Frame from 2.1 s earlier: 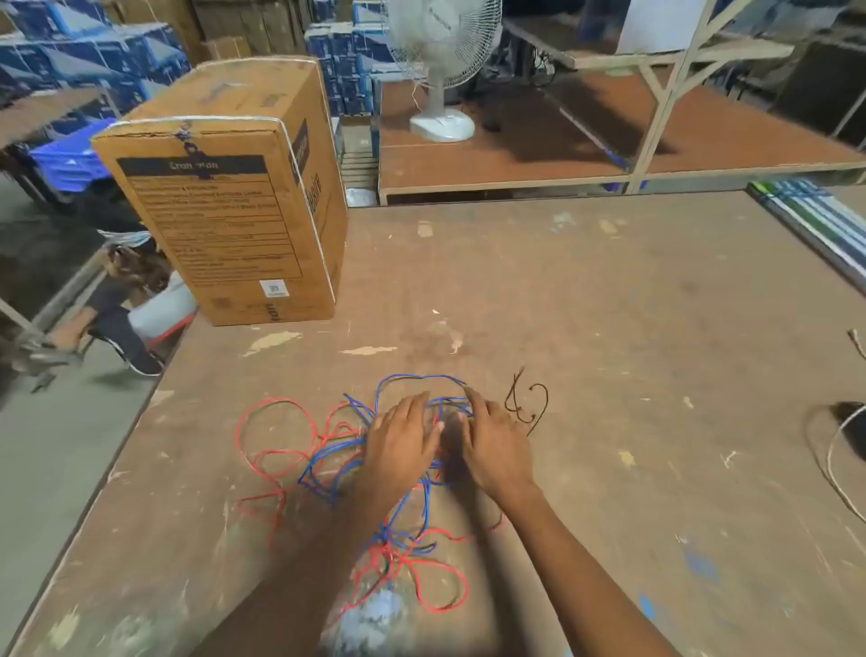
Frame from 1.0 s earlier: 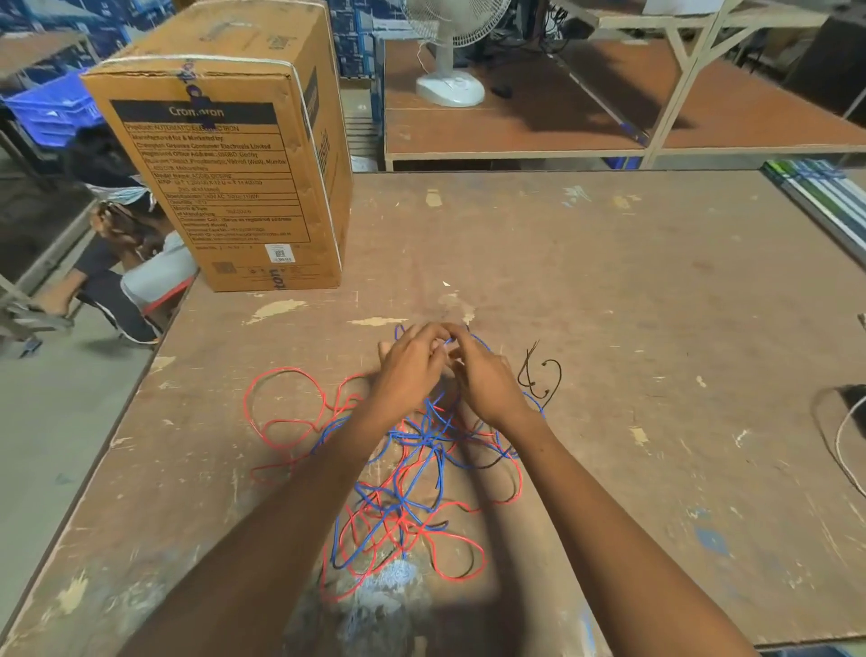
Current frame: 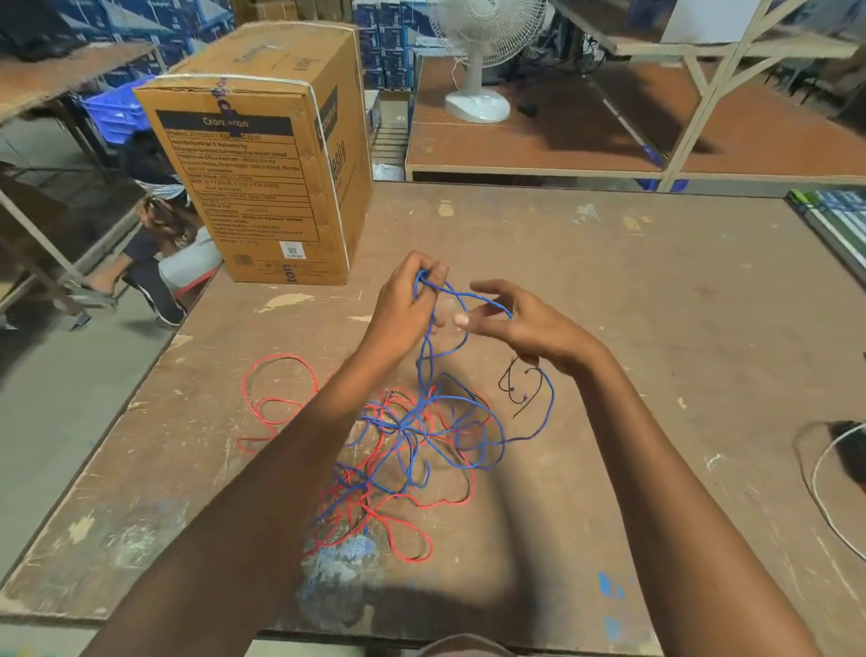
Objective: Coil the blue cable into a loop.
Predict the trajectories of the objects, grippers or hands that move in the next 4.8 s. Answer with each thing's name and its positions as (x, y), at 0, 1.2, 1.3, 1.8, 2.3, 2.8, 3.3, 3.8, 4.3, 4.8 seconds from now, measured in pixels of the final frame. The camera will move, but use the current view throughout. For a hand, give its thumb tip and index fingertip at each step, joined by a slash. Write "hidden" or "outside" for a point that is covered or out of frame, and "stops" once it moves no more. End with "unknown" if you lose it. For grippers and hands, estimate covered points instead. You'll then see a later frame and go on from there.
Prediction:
blue cable: (428, 393) (498, 382) (504, 388) (488, 425) (493, 425) (519, 417) (527, 408) (537, 430) (537, 414) (547, 419)
left hand: (441, 267)/(439, 276) (486, 330)/(466, 300) (464, 291)/(465, 307) (502, 313)/(510, 327) (564, 318)/(550, 314) (489, 358)/(485, 382) (553, 284)/(538, 328) (570, 356)/(554, 365) (510, 378)/(519, 367) (591, 337)/(585, 325)
right hand: (458, 310)/(468, 283) (523, 239)/(521, 263) (521, 258)/(526, 283) (520, 340)/(541, 382) (534, 332)/(539, 293) (723, 253)/(672, 270) (540, 409)/(536, 371) (548, 354)/(537, 370) (611, 330)/(606, 346) (580, 385)/(595, 405)

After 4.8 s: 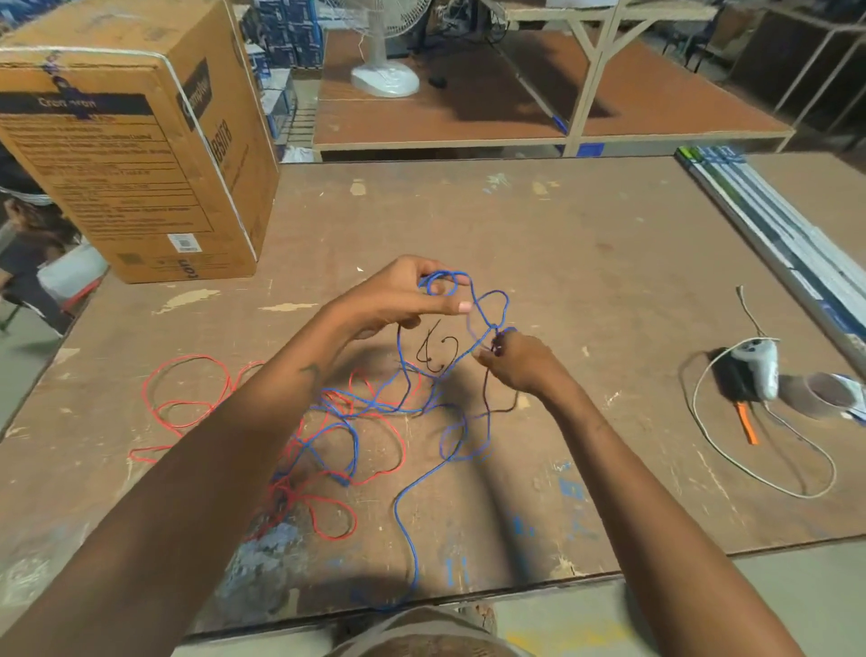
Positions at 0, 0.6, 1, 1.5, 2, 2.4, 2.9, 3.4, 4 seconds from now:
blue cable: (440, 379) (442, 386) (450, 386) (441, 411) (428, 403) (427, 405) (430, 423) (436, 404) (454, 407)
left hand: (468, 295)/(466, 285) (541, 237)/(504, 271) (453, 339)/(438, 353) (435, 272)/(448, 296) (421, 269)/(442, 279) (380, 258)/(384, 291) (442, 299)/(458, 317) (438, 345)/(440, 358) (448, 338)/(472, 371)
right hand: (476, 344)/(493, 362) (495, 265)/(519, 253) (560, 265)/(532, 293) (530, 428)/(555, 422) (488, 316)/(473, 325) (478, 350)/(457, 347) (429, 367)/(432, 380) (471, 417)/(459, 413) (470, 334)/(463, 343)

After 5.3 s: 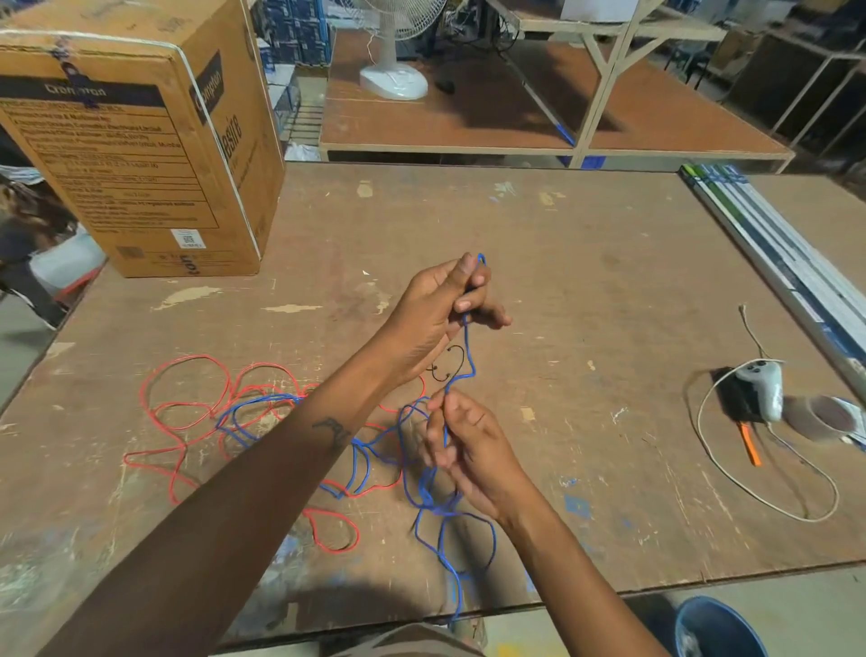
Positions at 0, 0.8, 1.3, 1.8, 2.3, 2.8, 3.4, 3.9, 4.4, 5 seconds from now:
blue cable: (426, 427) (423, 433) (421, 442) (420, 440) (440, 453) (422, 428) (423, 411) (414, 416) (443, 426) (437, 399)
left hand: (470, 255)/(478, 286) (455, 321)/(466, 343) (458, 358)/(462, 378) (432, 325)/(433, 357) (479, 375)/(483, 414) (441, 318)/(466, 333) (400, 266)/(421, 255) (437, 332)/(447, 335) (447, 386)/(448, 415) (438, 325)/(466, 343)
right hand: (442, 392)/(423, 406) (465, 395)/(454, 421) (468, 381)/(445, 408) (481, 409)/(460, 401) (502, 320)/(501, 317) (462, 398)/(450, 396) (462, 440)/(446, 390) (444, 426)/(427, 416) (525, 335)/(515, 334) (455, 425)/(436, 398)

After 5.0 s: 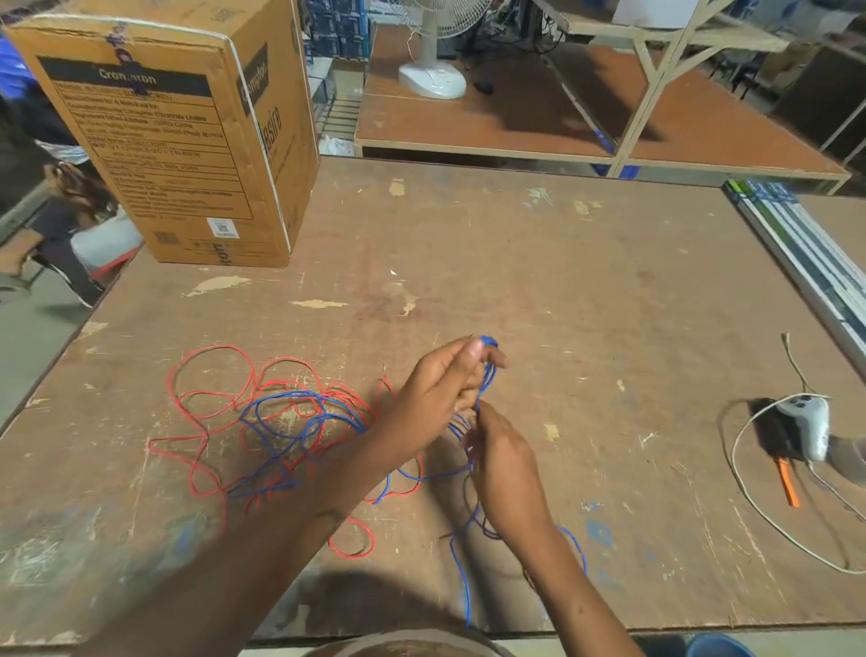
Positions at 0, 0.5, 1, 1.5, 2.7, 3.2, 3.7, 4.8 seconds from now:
blue cable: (467, 413) (461, 399) (467, 408) (494, 444) (488, 419) (487, 396) (463, 415) (453, 430)
left hand: (475, 338)/(504, 359) (474, 308)/(482, 292) (477, 372)/(453, 383) (487, 408)/(481, 445) (539, 358)/(527, 401) (490, 326)/(489, 358) (459, 321)/(458, 352) (493, 409)/(455, 419)
right hand: (481, 440)/(463, 410) (464, 414)/(460, 404) (559, 356)/(486, 396) (519, 383)/(529, 374) (488, 422)/(479, 403) (519, 426)/(505, 427) (520, 433)/(506, 423) (470, 455)/(473, 465)

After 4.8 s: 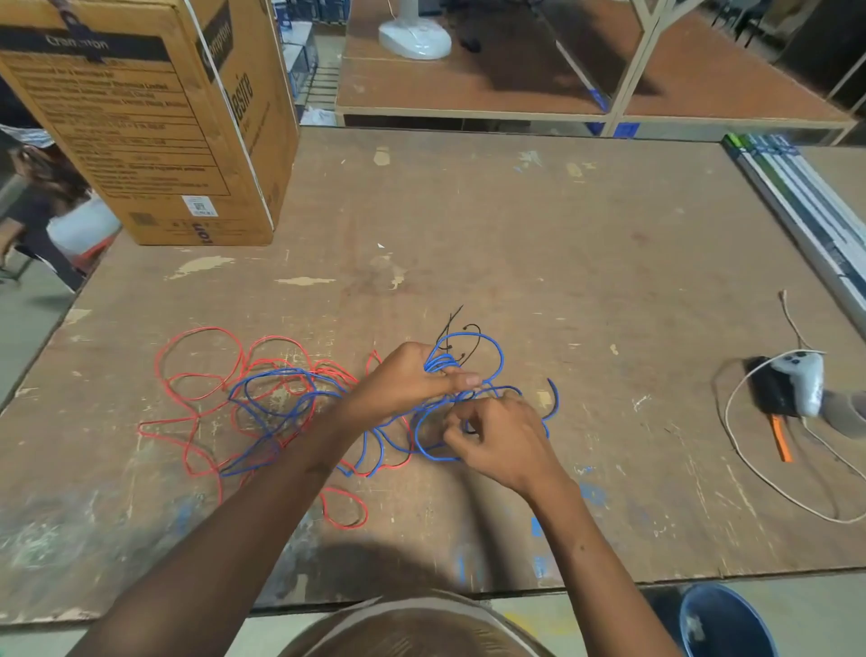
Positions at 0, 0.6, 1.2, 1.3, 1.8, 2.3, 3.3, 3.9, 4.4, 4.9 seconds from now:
blue cable: (440, 400) (438, 392) (438, 394) (447, 376) (445, 380) (476, 394) (450, 397) (431, 441) (432, 425) (435, 380)
left hand: (479, 377)/(441, 389) (465, 336)/(446, 365) (432, 313)/(453, 346) (440, 301)/(469, 332) (471, 320)/(476, 301) (470, 374)/(471, 388) (449, 360)/(428, 387) (460, 413)/(418, 433) (455, 389)/(407, 410) (450, 314)/(421, 342)
right hand: (457, 424)/(461, 434) (475, 374)/(484, 403) (509, 353)/(505, 399) (485, 359)/(488, 403) (426, 416)/(426, 433) (504, 363)/(489, 361) (504, 415)/(491, 401) (446, 447)/(441, 418) (456, 447)/(453, 452) (505, 380)/(503, 389)

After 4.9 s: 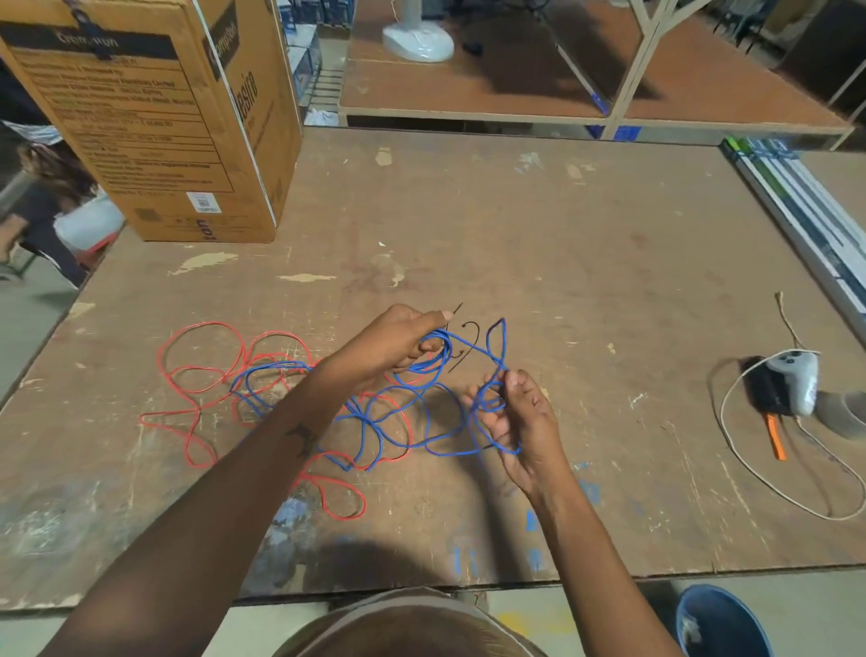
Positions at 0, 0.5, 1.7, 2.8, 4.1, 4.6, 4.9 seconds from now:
blue cable: (433, 373) (430, 373) (446, 427) (442, 377) (452, 357) (467, 291) (459, 300)
left hand: (449, 308)/(420, 334) (452, 312)/(425, 350) (478, 386)/(456, 428) (444, 310)/(416, 350) (455, 285)/(467, 334) (470, 298)/(479, 323) (467, 326)/(489, 286)
right hand: (502, 374)/(500, 382) (487, 362)/(506, 376) (500, 331)/(516, 354) (474, 377)/(466, 379) (470, 347)/(449, 339) (447, 364)/(440, 360) (450, 369)/(446, 377)

